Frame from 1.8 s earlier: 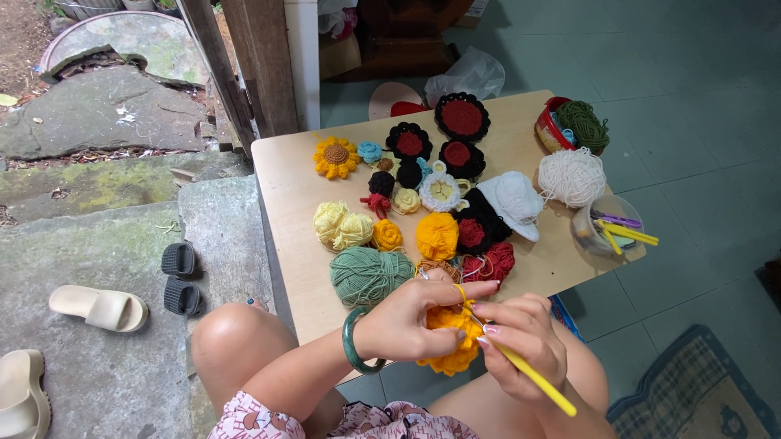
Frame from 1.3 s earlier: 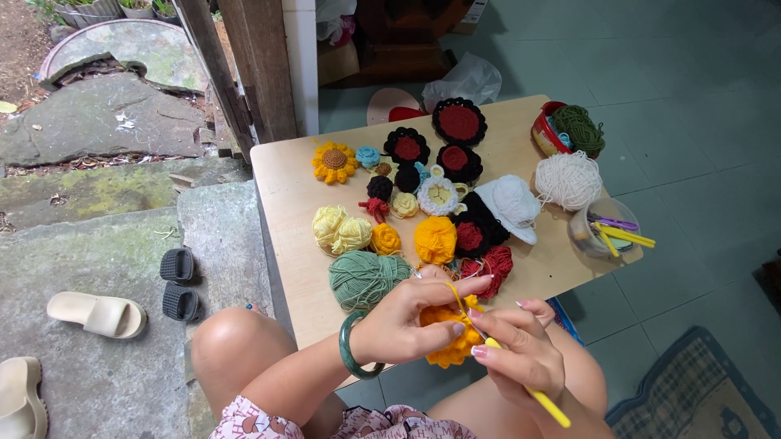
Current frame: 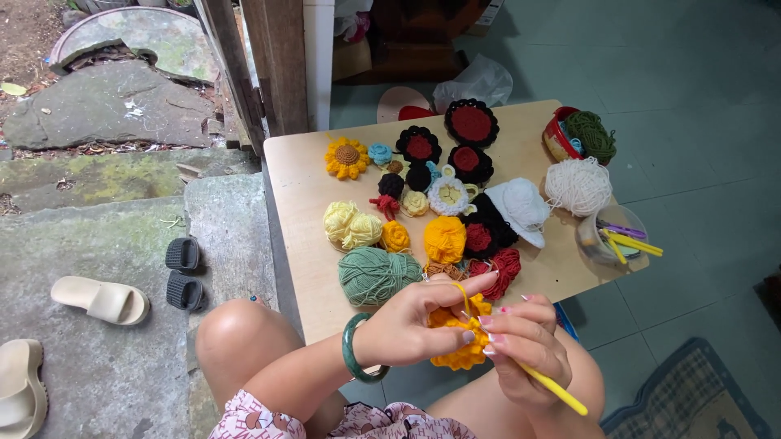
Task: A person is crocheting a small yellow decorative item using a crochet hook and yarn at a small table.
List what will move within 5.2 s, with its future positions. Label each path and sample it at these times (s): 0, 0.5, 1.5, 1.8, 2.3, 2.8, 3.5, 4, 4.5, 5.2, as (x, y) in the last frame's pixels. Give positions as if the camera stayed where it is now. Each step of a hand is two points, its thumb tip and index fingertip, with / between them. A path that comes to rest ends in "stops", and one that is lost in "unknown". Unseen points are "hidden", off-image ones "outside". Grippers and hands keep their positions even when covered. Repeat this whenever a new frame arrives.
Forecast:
yellow-handled crochet hook: (532, 372) (513, 398) (542, 370) (544, 363) (532, 360) (507, 380) (523, 377) (529, 375) (526, 313) (481, 252)
golden-yellow crochet piece in progress: (460, 337) (472, 335) (455, 333) (449, 333) (457, 333) (467, 339) (437, 328) (432, 341) (463, 337) (427, 280)
left hand: (463, 337)/(492, 284) (478, 348)/(503, 303) (453, 335)/(485, 279) (449, 333)/(482, 283) (453, 332)/(493, 285) (464, 345)/(492, 287) (427, 326)/(447, 324) (426, 327)/(453, 328) (458, 328)/(467, 319) (427, 249)/(421, 264)
right hand: (489, 348)/(494, 345) (481, 348)/(486, 358) (505, 363)/(503, 361) (509, 359)/(505, 359) (511, 360)/(493, 345) (485, 364)/(478, 368) (493, 374)/(488, 369) (504, 380)/(493, 373) (514, 320)/(514, 310) (430, 282)/(421, 251)

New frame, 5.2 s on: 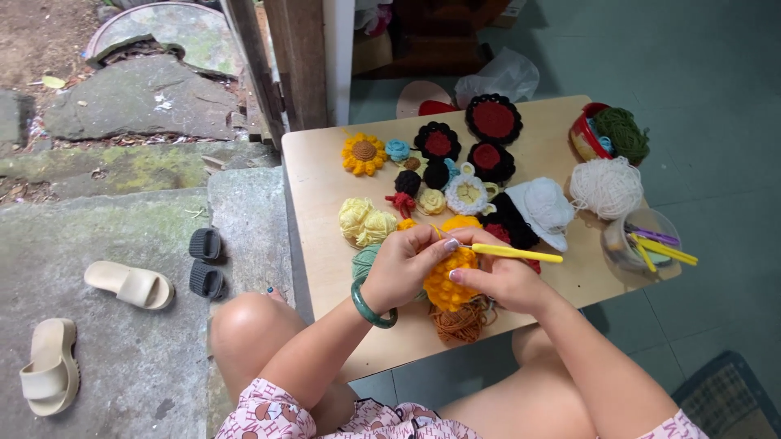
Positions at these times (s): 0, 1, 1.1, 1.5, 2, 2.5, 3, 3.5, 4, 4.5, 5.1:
yellow-handled crochet hook: (506, 251) (496, 224) (499, 232) (497, 251) (490, 276) (496, 282) (494, 292) (489, 315) (497, 297) (480, 306) (481, 310)
golden-yellow crochet piece in progress: (449, 278) (442, 254) (441, 257) (440, 260) (432, 275) (437, 284) (436, 300) (430, 294) (437, 288) (429, 297) (427, 297)
left hand: (449, 246)/(443, 261) (438, 227)/(431, 249) (437, 232)/(428, 253) (437, 232)/(428, 254) (436, 239)/(427, 259) (439, 248)/(426, 265) (445, 251)/(427, 266) (448, 258)/(426, 275) (446, 253)/(429, 267) (436, 254)/(442, 267) (439, 255)/(443, 269)
right hand: (452, 280)/(444, 249) (438, 250)/(449, 239) (447, 250)/(450, 242) (449, 247)/(449, 238) (434, 276)/(437, 242) (441, 274)/(442, 259) (441, 288)/(450, 280) (439, 298)/(456, 290) (445, 277)/(447, 278) (438, 284)/(448, 281) (442, 288)/(449, 284)

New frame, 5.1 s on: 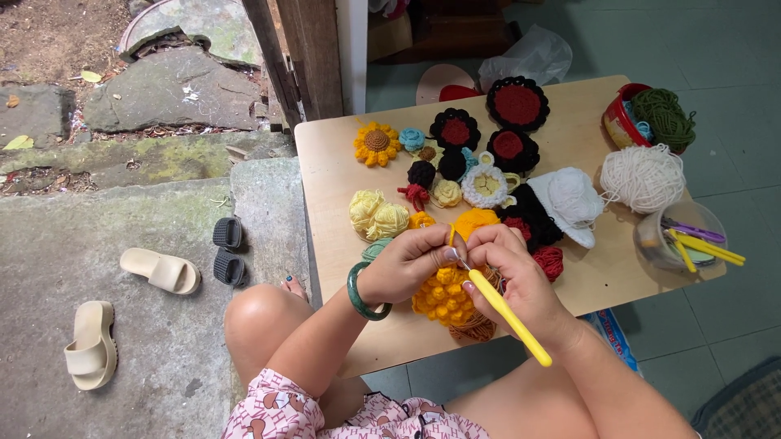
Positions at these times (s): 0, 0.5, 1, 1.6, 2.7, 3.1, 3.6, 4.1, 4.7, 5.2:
yellow-handled crochet hook: (503, 310) (505, 308) (500, 304) (509, 312) (521, 325) (523, 290) (524, 280) (559, 297) (555, 353) (558, 355)
golden-yellow crochet piece in progress: (445, 294) (448, 294) (448, 295) (450, 295) (458, 302) (454, 283) (456, 280) (473, 295) (495, 312) (488, 312)
left hand: (458, 250)/(463, 264) (458, 250)/(463, 261) (457, 248)/(464, 259) (460, 251)/(464, 261) (465, 266)/(461, 276) (455, 243)/(454, 258) (456, 239)/(446, 261) (483, 263)/(487, 268) (498, 314)/(526, 266) (503, 311)/(521, 261)
right hand: (461, 285)/(469, 281) (464, 288)/(474, 285) (465, 287)/(470, 282) (468, 288)/(473, 285) (473, 299)/(471, 292) (472, 281)/(483, 264) (466, 272)/(473, 254) (519, 292)/(527, 274) (511, 322)/(536, 317) (518, 333)/(511, 316)

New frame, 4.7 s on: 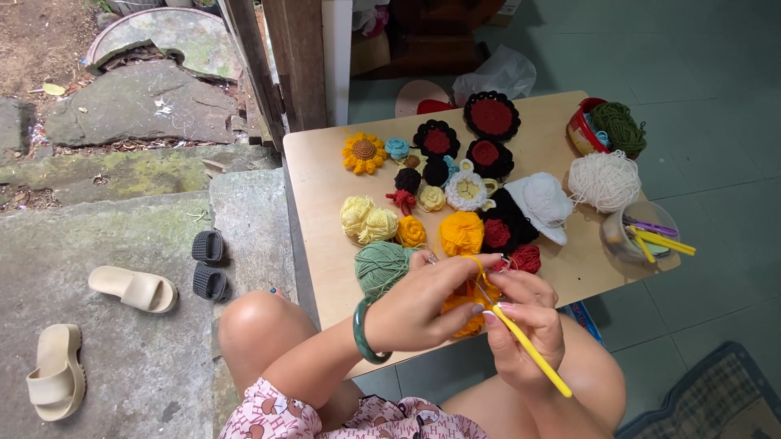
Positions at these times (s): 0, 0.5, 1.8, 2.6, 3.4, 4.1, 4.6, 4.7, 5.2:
yellow-handled crochet hook: (525, 343) (527, 344) (549, 328) (551, 306) (529, 384) (569, 351) (576, 363) (576, 353) (575, 344)
golden-yellow crochet piece in progress: (469, 307) (463, 308) (478, 297) (451, 312) (484, 324) (452, 328) (470, 335) (470, 334) (462, 327)
left hand: (472, 310)/(495, 263) (476, 306)/(490, 259) (475, 305)/(485, 272) (443, 319)/(471, 298) (482, 339)/(490, 303) (449, 323)/(470, 306) (472, 338)/(478, 316) (473, 338)/(479, 315) (462, 335)/(480, 311)
right hand: (484, 318)/(506, 311) (490, 326)/(484, 311) (532, 330)/(528, 317) (521, 310)/(508, 303) (495, 348)/(498, 356) (525, 342)/(523, 329) (537, 370)/(533, 333) (546, 365)/(530, 335) (536, 350)/(525, 332)

